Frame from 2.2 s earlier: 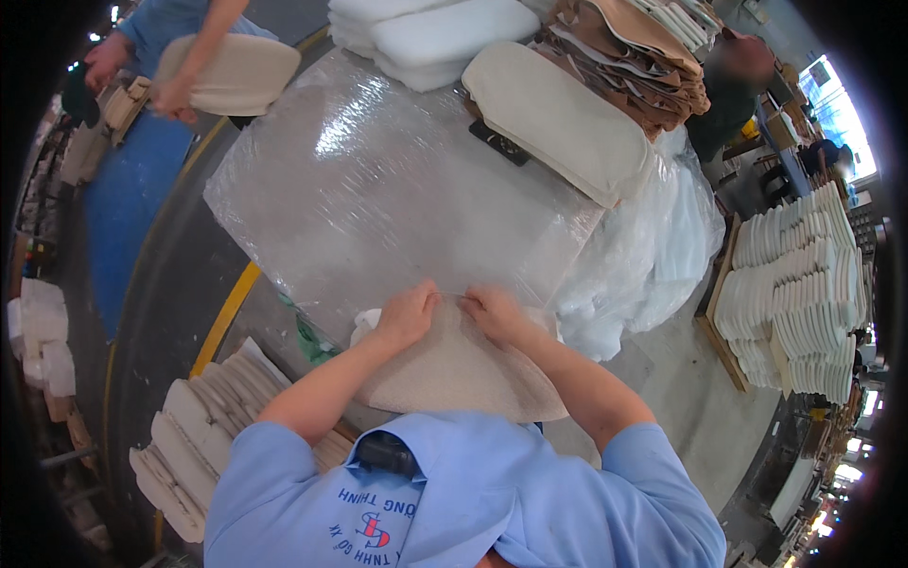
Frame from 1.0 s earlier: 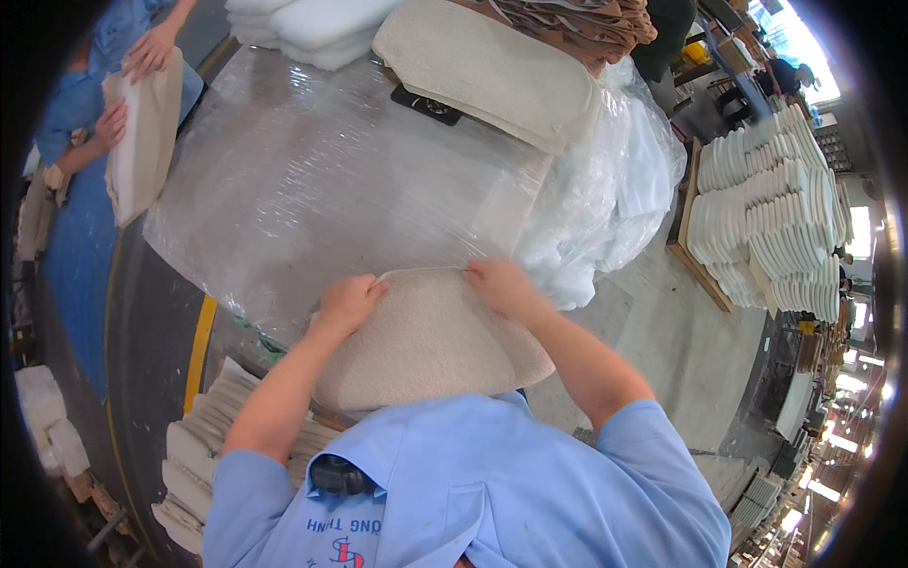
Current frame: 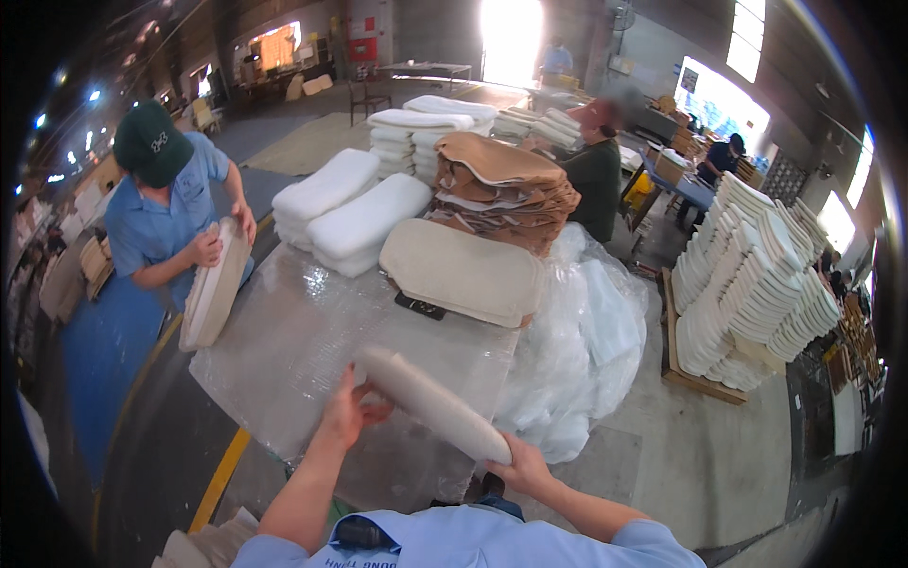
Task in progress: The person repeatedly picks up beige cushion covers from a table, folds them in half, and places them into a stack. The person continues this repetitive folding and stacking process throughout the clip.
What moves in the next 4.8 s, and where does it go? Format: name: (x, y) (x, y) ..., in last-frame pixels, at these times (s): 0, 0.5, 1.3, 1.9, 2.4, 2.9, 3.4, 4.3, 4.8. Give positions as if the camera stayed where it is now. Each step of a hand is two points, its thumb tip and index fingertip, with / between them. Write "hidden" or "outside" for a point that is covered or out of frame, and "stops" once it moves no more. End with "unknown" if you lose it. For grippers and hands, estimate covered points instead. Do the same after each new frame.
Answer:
beige padded cushion cover: (433, 403) (446, 410) (442, 415) (467, 385) (461, 440) (462, 459) (469, 466) (466, 482) (470, 473)
left hand: (354, 372)/(370, 372) (428, 393)/(442, 393) (436, 400)/(445, 414) (466, 439)/(440, 402) (446, 488)/(460, 445) (461, 418)/(454, 412) (472, 416)/(467, 417) (484, 427)/(478, 426) (497, 419)/(489, 424)
right hand: (489, 463)/(492, 435) (453, 428)/(465, 402) (470, 399)/(458, 397) (467, 308)/(451, 328) (518, 385)/(513, 389) (501, 407)/(496, 412) (495, 405)/(495, 413) (499, 415)/(501, 420) (517, 410)/(517, 423)

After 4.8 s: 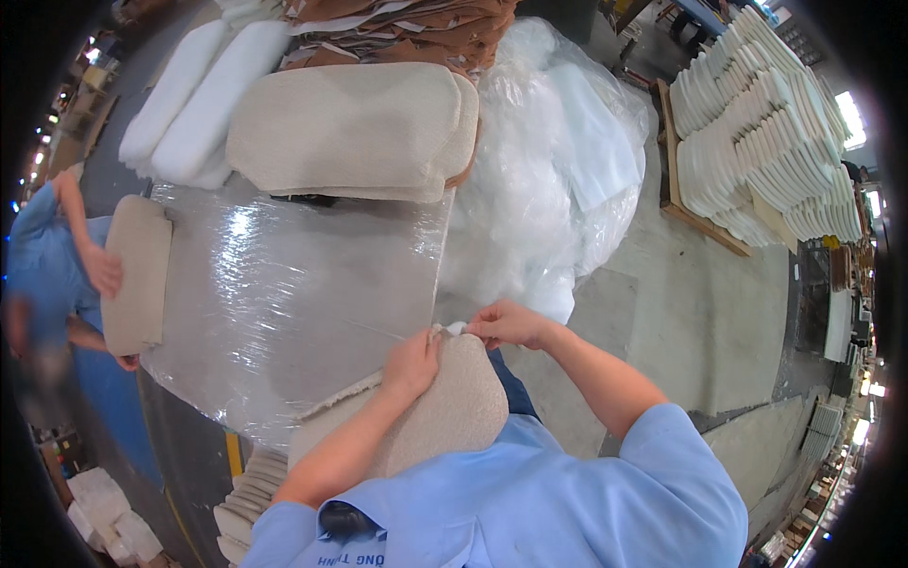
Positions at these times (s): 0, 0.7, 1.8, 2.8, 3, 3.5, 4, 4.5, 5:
beige padded cushion cover: (411, 420) (403, 410) (420, 399) (394, 407) (382, 398) (427, 408) (420, 395) (399, 376) (398, 372)
left hand: (438, 337)/(432, 339) (425, 321)/(417, 325) (481, 325)/(470, 331) (469, 326)/(465, 334) (475, 320)/(461, 332) (464, 332)/(457, 339) (432, 329)/(424, 325) (346, 368)/(335, 363) (344, 364)/(337, 365)
right hand: (463, 322)/(468, 337) (444, 310)/(449, 308) (489, 324)/(495, 325) (477, 325)/(474, 335) (474, 313)/(466, 323) (469, 335)/(468, 341) (449, 316)/(453, 323) (395, 279)/(403, 275) (376, 307)/(370, 299)

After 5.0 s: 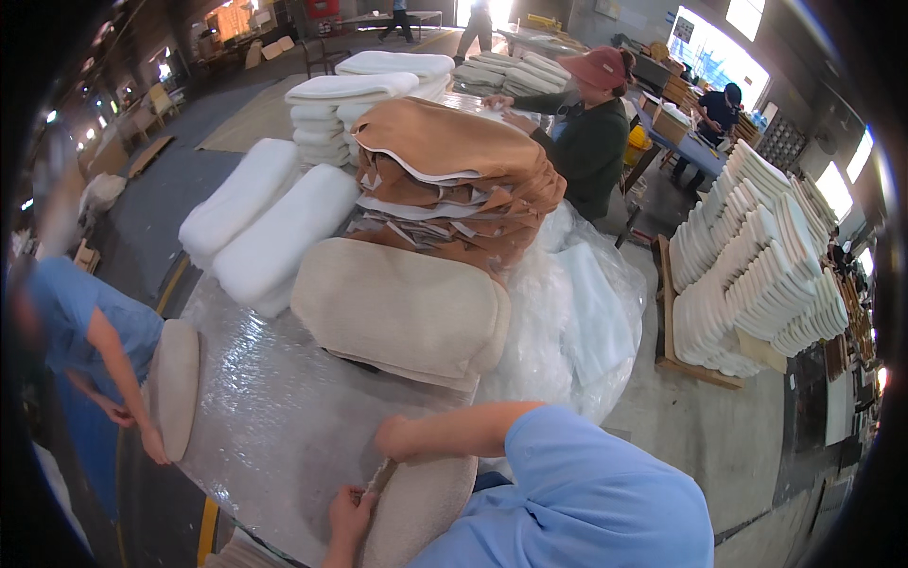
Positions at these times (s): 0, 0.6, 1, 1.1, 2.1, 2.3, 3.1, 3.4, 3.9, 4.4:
beige padded cushion cover: (414, 511) (425, 520) (427, 515) (427, 515) (407, 512) (407, 514) (409, 511) (402, 510) (421, 506) (400, 489)
left hand: (367, 497)/(359, 497) (375, 495)/(368, 500) (366, 500)/(362, 501) (362, 495)/(357, 499) (361, 534)/(360, 524) (384, 549)/(374, 530) (355, 548)/(348, 543) (343, 542)/(349, 535) (404, 547)/(378, 522) (393, 527)/(369, 500)
right hand: (403, 457)/(397, 450) (398, 469)/(406, 468) (375, 463)/(384, 463) (372, 462)/(381, 461) (399, 463)/(394, 456) (431, 483)/(421, 466) (436, 437)/(446, 414) (433, 413)/(430, 420) (466, 395)/(446, 418) (455, 460)/(449, 460)

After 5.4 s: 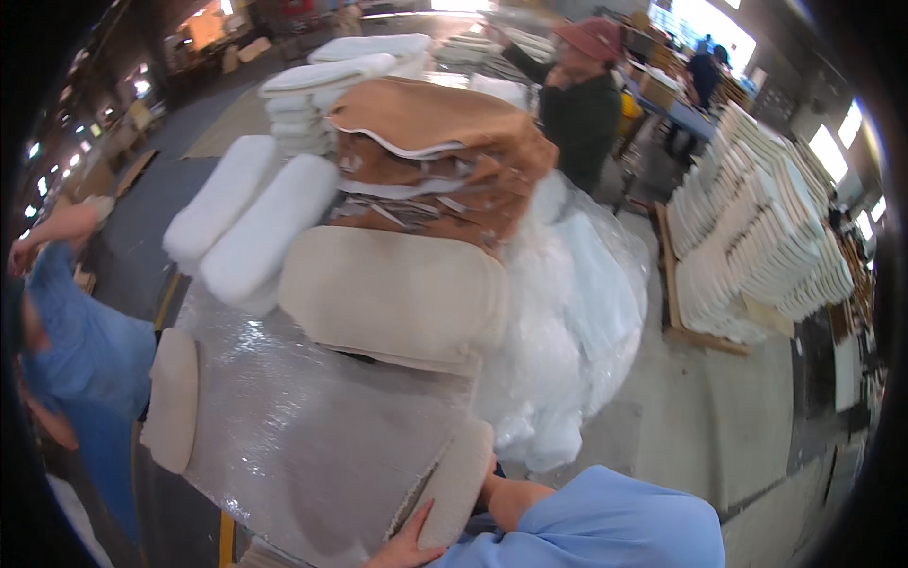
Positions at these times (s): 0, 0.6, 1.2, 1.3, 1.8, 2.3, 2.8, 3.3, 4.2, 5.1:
beige padded cushion cover: (444, 497) (442, 500) (469, 502) (467, 495) (480, 494) (387, 512) (356, 509) (355, 532) (338, 536) (334, 505)
left hand: (447, 543)/(428, 497) (387, 561)/(365, 542) (381, 536)/(376, 535) (373, 525)/(370, 525) (378, 531)/(385, 534) (292, 532)/(306, 514) (335, 517)/(319, 505) (333, 540)/(340, 522) (311, 544)/(298, 543) (389, 529)/(367, 512)
right hand: (470, 439)/(458, 454) (489, 415)/(481, 433) (464, 437)/(482, 447) (463, 438)/(486, 442) (465, 433)/(492, 430) (482, 498)/(490, 510) (336, 465)/(339, 485) (334, 520)/(328, 500) (357, 509)/(358, 503) (378, 525)/(353, 515)

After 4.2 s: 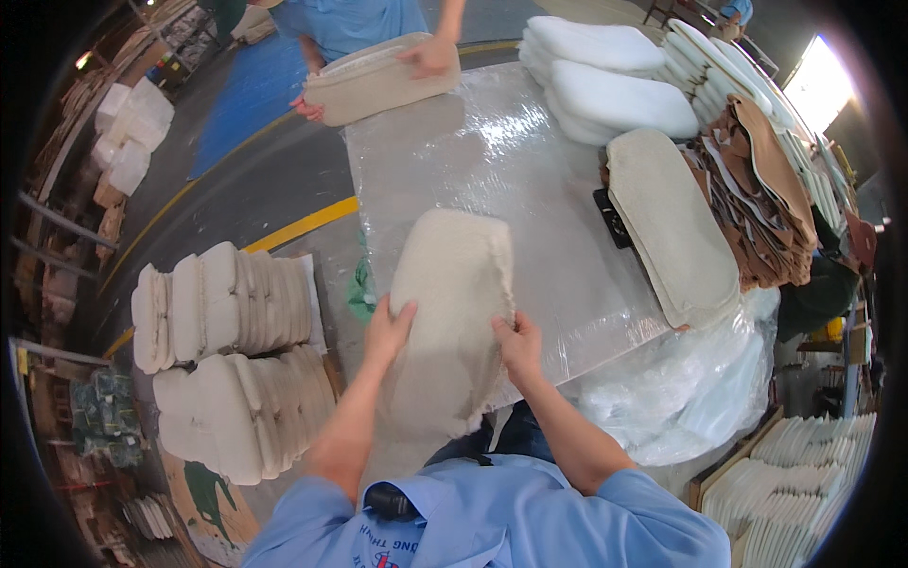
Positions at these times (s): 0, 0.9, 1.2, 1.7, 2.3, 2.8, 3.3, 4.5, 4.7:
beige padded cushion cover: (448, 319) (480, 298) (486, 297) (493, 291) (491, 294) (487, 295) (487, 304) (498, 302) (494, 296)
left hand: (421, 300)/(399, 290) (506, 358)/(509, 329) (459, 276)/(459, 255) (468, 278)/(468, 255) (512, 218)/(515, 198) (512, 215)/(516, 195) (515, 214)/(521, 196) (513, 217)/(517, 196) (498, 249)/(497, 221)
right hand: (497, 319)/(498, 317) (475, 348)/(465, 321) (470, 358)/(459, 332) (537, 268)/(504, 264) (502, 317)/(478, 327) (491, 319)/(468, 329) (489, 314)/(464, 320) (497, 418)/(474, 406) (486, 412)/(466, 397)

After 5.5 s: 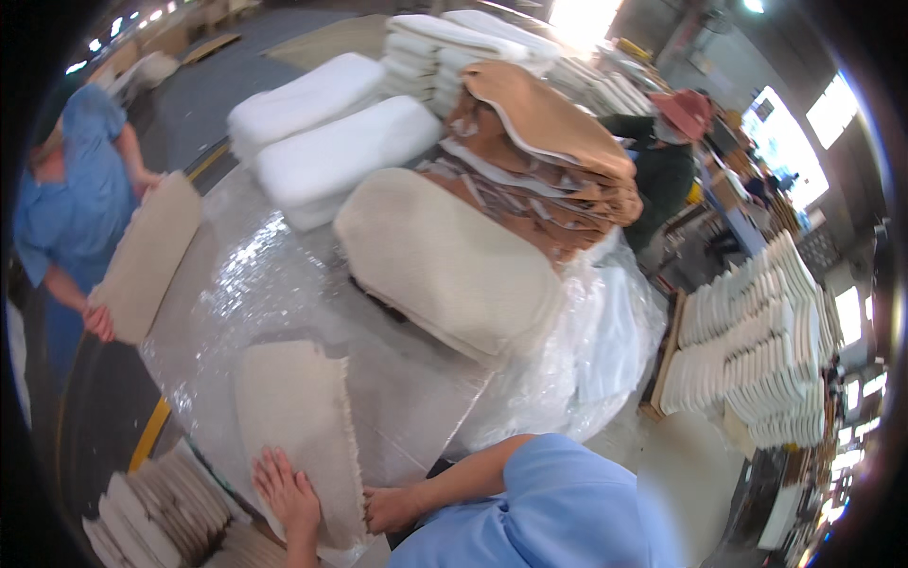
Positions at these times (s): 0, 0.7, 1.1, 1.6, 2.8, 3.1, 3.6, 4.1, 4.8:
left hand: (299, 476)/(275, 451) (375, 522)/(346, 502) (304, 489)/(278, 474) (349, 459)/(316, 433) (323, 451)/(284, 440) (332, 458)/(323, 439) (356, 474)/(353, 463) (352, 462)/(343, 458) (270, 424)/(255, 410)
right hand: (385, 533)/(381, 531) (379, 516)/(386, 512) (419, 423)/(425, 425) (265, 380)/(250, 370) (309, 425)/(286, 414) (344, 460)/(334, 454) (381, 446)/(371, 428) (382, 463)/(365, 457) (310, 450)/(291, 443)

